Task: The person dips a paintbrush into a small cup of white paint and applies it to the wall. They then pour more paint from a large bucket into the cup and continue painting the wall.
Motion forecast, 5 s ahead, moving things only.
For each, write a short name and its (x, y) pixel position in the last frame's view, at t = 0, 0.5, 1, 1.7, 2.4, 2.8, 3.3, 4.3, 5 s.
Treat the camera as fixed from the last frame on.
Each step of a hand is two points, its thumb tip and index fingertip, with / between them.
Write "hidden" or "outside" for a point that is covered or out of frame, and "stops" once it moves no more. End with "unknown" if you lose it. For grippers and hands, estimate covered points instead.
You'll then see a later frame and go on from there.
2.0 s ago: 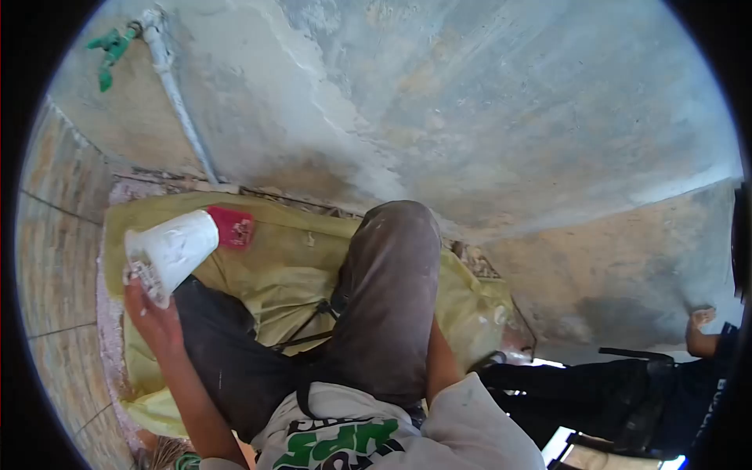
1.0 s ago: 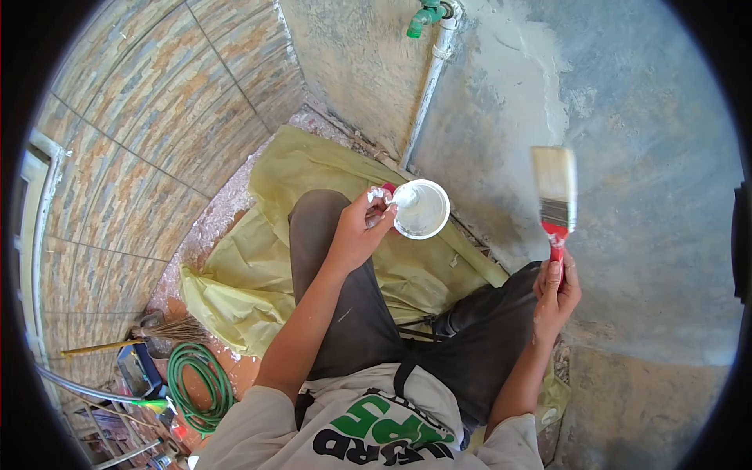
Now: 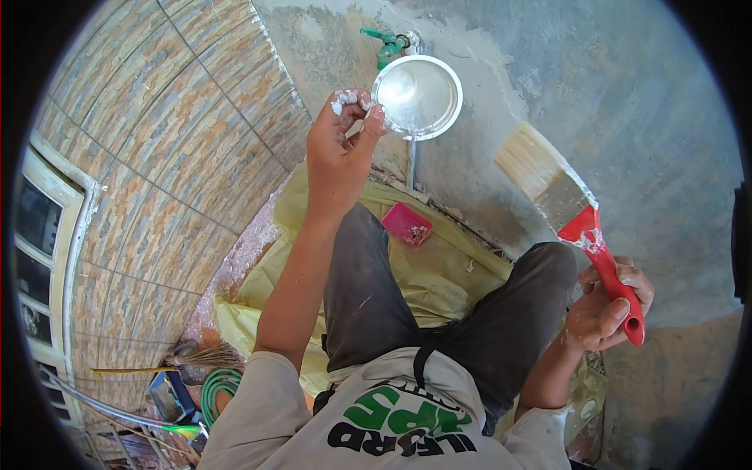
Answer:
small white plastic paint cup: (417, 98) (450, 202) (400, 258) (399, 297) (428, 259) (439, 256) (435, 267) (429, 297) (440, 216)
red-handled paintbrush: (576, 226) (492, 241) (406, 274) (416, 357) (449, 261) (468, 256) (466, 265) (477, 283) (555, 246)
left hand: (379, 110)/(372, 101) (417, 180)/(419, 169) (373, 231)/(375, 212) (382, 269)/(396, 237) (418, 238)/(417, 218) (431, 238)/(432, 221) (443, 246)/(443, 231) (451, 270)/(447, 263) (424, 202)/(425, 202)
right hand: (625, 301)/(624, 267) (528, 279)/(527, 239) (472, 304)/(433, 280) (493, 397)/(440, 384) (481, 286)/(470, 259) (488, 275)/(483, 253) (492, 264)/(480, 259) (521, 270)/(501, 275) (579, 291)/(569, 278)

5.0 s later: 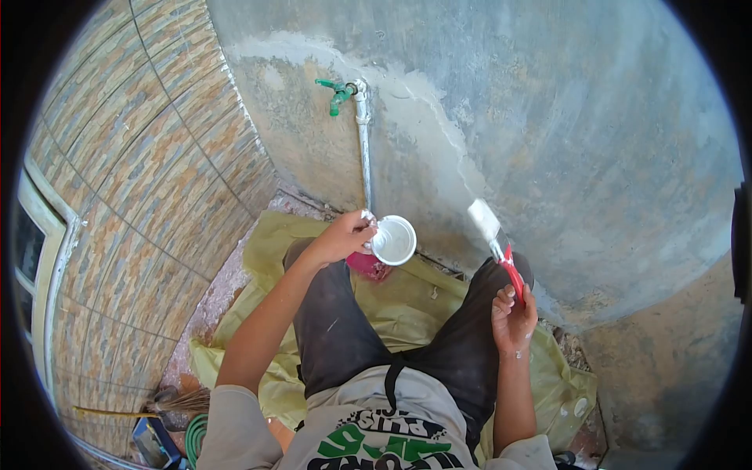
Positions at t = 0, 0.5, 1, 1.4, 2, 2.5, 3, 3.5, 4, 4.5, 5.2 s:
small white plastic paint cup: (391, 240) (390, 191) (401, 208) (400, 204) (396, 200) (384, 199) (369, 200) stops
red-handled paintbrush: (499, 250) (484, 225) (504, 160) (499, 157) (491, 163) (464, 222) (475, 177) (517, 16) (486, 214) (502, 84) (525, 68)
left hand: (375, 229)/(376, 229) (368, 200)/(371, 199) (380, 213)/(383, 213) (378, 210)/(381, 209) (373, 207)/(377, 206) (362, 206)/(365, 205) (351, 208)/(354, 209) stops
right hand: (530, 285)/(517, 276) (492, 258)/(479, 259) (505, 183)/(489, 184) (498, 178)/(484, 181) (489, 183)/(475, 189) (456, 233)/(449, 239) (481, 175)/(483, 173) (522, 37)/(508, 42) (482, 220)/(476, 221) (499, 107)/(487, 105) (522, 82)/(516, 90)

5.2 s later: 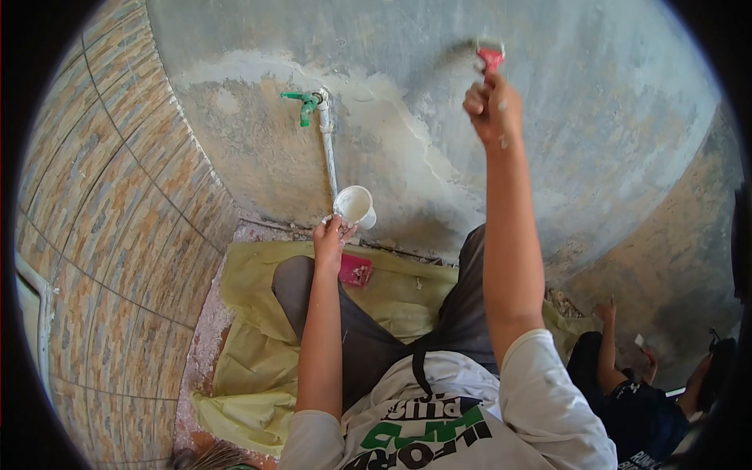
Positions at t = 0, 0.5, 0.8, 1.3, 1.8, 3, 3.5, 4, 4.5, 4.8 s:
red-handled paintbrush: (490, 59) (451, 208) (459, 144) (442, 163) (431, 90) (516, 12) (479, 62) (438, 230) (518, 200) (512, 197)
right hand: (488, 71)/(484, 78) (447, 222)/(439, 222) (462, 154)/(452, 154) (443, 180)/(431, 181) (426, 85)/(425, 88) (526, 11)/(539, 14) (488, 106)/(486, 74) (452, 246)/(453, 239) (494, 226)/(499, 218) (493, 221)/(495, 222)

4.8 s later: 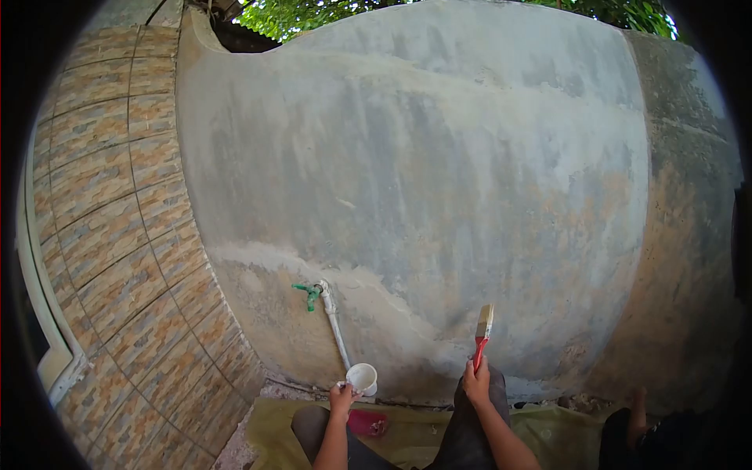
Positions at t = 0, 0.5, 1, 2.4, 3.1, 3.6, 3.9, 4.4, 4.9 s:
small white plastic paint cup: (362, 380) (388, 351) hidden (345, 378) (343, 377) (340, 376) stops
red-handled paintbrush: (482, 337) (485, 341) hidden (448, 204) (433, 329) (411, 177) (432, 382) (430, 261) (446, 253)
left hand: (350, 384)/(352, 385) (384, 345)/(374, 347) (392, 304)/(382, 304) (332, 379)/(333, 381) (331, 379)/(331, 380) (329, 380)/(328, 380) (325, 379)/(324, 378) stops
right hand: (469, 362)/(471, 362) (474, 355)/(472, 357) (467, 364)/(467, 365) (458, 237)/(452, 206) (444, 327)/(437, 324) (424, 197)/(412, 176) (438, 388)/(431, 380) (448, 258)/(440, 253) (452, 285)/(451, 261)

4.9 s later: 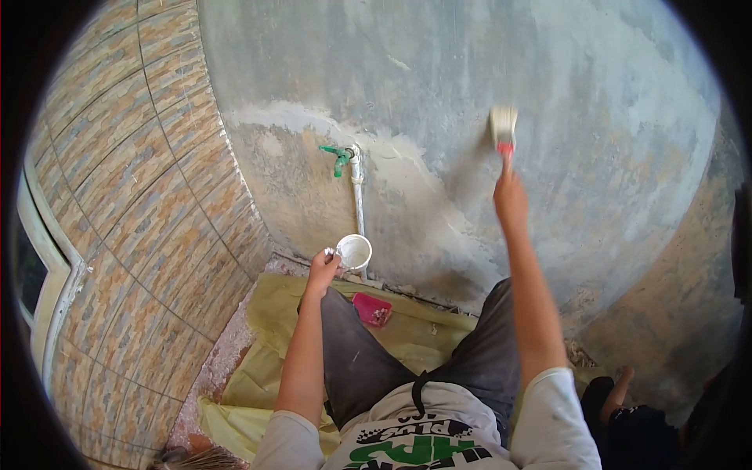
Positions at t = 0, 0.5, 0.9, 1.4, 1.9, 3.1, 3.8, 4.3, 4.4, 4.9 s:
small white plastic paint cup: (354, 253) (357, 253) (356, 253) (356, 254) (356, 253) outside outside outside outside outside
red-handled paintbrush: (505, 143) (492, 217) (501, 171) (508, 126) (461, 282) (442, 315) (446, 324) stops
left hand: (339, 256)/(340, 256) (342, 256)/(343, 257) (342, 255)/(343, 255) (342, 256)/(343, 257) (343, 254)/(343, 254) outside outside outside outside outside
right hand: (503, 179)/(509, 152) (499, 218)/(498, 211) (507, 199)/(503, 176) (525, 137)/(512, 127) (467, 289)/(462, 278) (448, 315)/(455, 315) (450, 325)/(456, 321) stops

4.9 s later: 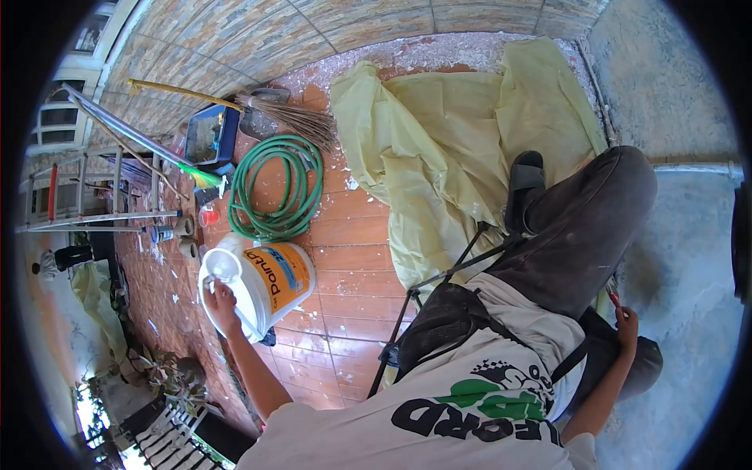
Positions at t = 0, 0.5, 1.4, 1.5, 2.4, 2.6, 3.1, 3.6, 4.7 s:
small white plastic paint cup: (224, 261) (195, 277) (252, 237) (286, 243) (346, 250) (360, 229) (414, 164) (485, 163) (482, 185)
red-handled paintbrush: (616, 300) (616, 297) (617, 298) (617, 297) (620, 300) (619, 301) (617, 297) (621, 297) (582, 90)
left hand: (216, 279)/(219, 282) (195, 300)/(198, 304) (241, 252)/(242, 250) (272, 250)/(274, 249) (339, 258)/(332, 252) (354, 241)/(352, 241) (409, 185)/(409, 185) (471, 176)/(469, 178) (255, 361)/(268, 348)
right hand: (618, 308)/(618, 310) (619, 306)/(619, 308) (621, 307)/(620, 309) (620, 306)/(619, 306) (622, 308)/(621, 310) (622, 309)/(621, 312) (620, 308)/(621, 309) (623, 308)/(624, 309) (582, 117)/(581, 121)

